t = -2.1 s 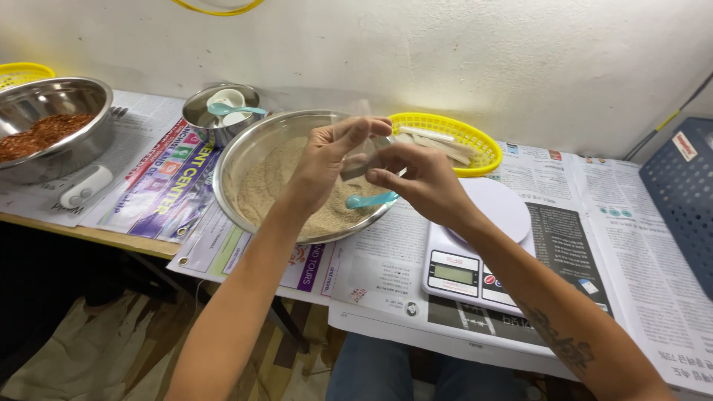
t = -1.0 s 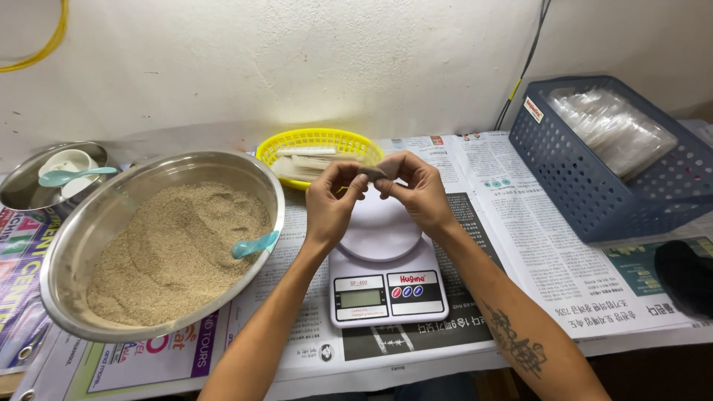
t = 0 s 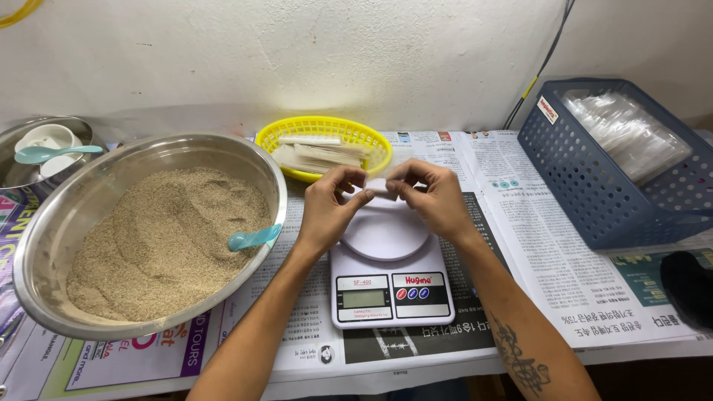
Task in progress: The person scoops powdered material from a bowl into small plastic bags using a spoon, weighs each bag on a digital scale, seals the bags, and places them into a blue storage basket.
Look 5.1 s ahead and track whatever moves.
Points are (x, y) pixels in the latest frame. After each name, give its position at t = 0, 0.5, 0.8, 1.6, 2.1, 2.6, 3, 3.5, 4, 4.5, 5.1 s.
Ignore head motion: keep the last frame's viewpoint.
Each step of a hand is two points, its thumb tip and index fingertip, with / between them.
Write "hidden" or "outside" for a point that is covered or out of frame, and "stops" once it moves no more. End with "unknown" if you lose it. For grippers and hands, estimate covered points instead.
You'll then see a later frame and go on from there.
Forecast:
small clear plastic bag: (379, 185) (376, 187) (375, 193) (371, 185) (372, 191) (371, 190) (463, 169) (684, 131) (638, 160) (641, 153) hidden
left hand: (377, 191)/(367, 176) (372, 184)/(364, 175) (378, 203)/(368, 187) (370, 190)/(365, 185) (377, 203)/(368, 189) (378, 199)/(365, 178) (426, 197)/(425, 164) (655, 131)/(667, 134) (612, 190)/(609, 175) (615, 195)/(612, 166) (504, 156)/(507, 145)
right hand: (382, 181)/(383, 177) (379, 190)/(381, 182) (379, 205)/(381, 190) (372, 199)/(377, 195) (369, 189)/(374, 185) (374, 192)/(380, 183) (462, 181)/(467, 175) (700, 119)/(710, 125) (647, 165)/(648, 156) (664, 138)/(683, 129) (557, 110)/(566, 108)

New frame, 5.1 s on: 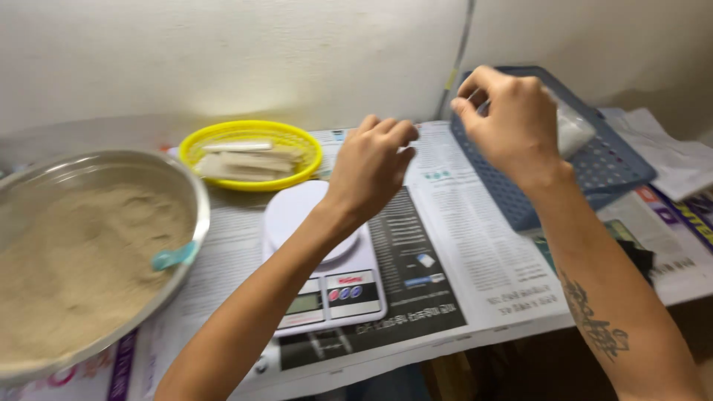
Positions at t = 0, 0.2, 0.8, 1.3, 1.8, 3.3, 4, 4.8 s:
small clear plastic bag: hidden hidden hidden (278, 149) (298, 177) (288, 174) outside outside
left hand: (412, 153)/(413, 142) (311, 169)/(313, 157) (270, 197)/(276, 186) (290, 177)/(263, 135) (294, 180)/(299, 193) (306, 201)/(281, 160) (29, 226)/outside (20, 264)/outside
right hand: (456, 105)/(463, 102) (357, 134)/(356, 129) (290, 147)/(282, 142) (299, 137)/(281, 116) (298, 182)/(302, 152) (301, 169)/(293, 176) (440, 128)/(450, 153) (146, 251)/(141, 253)

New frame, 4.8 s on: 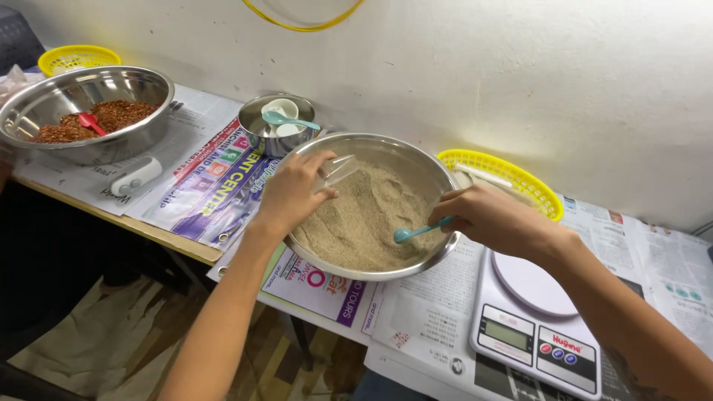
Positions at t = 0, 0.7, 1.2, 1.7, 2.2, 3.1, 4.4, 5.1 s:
small clear plastic bag: (336, 170) (322, 156) (323, 156) (321, 159) (322, 156) (322, 160) (337, 178) (336, 179)
light blue measuring spoon: (423, 229) (367, 166) (398, 150) (369, 222) (350, 214) (342, 194) (418, 156) (414, 169)
left hand: (339, 194)/(334, 158) (333, 177)/(313, 135) (333, 179)/(310, 135) (333, 181)/(309, 137) (333, 177)/(309, 133) (329, 180)/(310, 138) (330, 199)/(333, 157) (336, 200)/(328, 151)
right hand: (443, 227)/(433, 226) (371, 152)/(360, 155) (412, 142)/(404, 141) (401, 204)/(367, 211) (373, 202)/(361, 209) (359, 181)/(356, 189) (448, 153)/(440, 154) (446, 167)/(438, 168)

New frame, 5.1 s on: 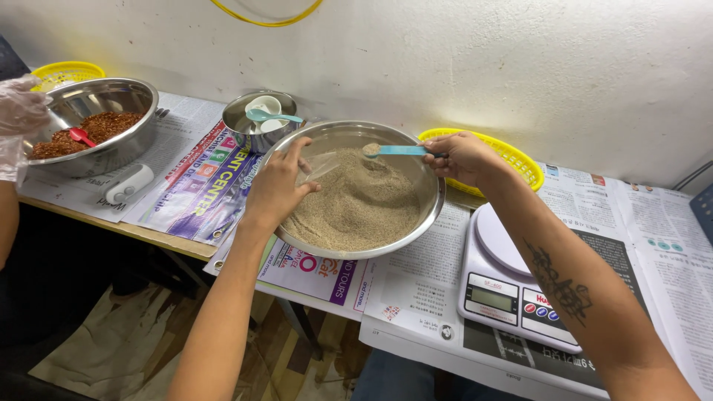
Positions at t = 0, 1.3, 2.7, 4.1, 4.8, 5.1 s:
small clear plastic bag: (320, 165) (334, 163) (491, 164) (647, 229) outside (695, 255)
light blue measuring spoon: (398, 150) (360, 147) hidden (413, 217) stops
left hand: (321, 186)/(310, 139) (344, 184)/(335, 134) (504, 166)/(490, 140) (628, 250)/(622, 239) (710, 275)/(701, 249) (683, 267)/(685, 250)
right hand: (426, 145)/(420, 146) (381, 131)/(375, 131) (494, 192)/(496, 186) (657, 256)/outside (710, 266)/outside (703, 256)/(710, 251)

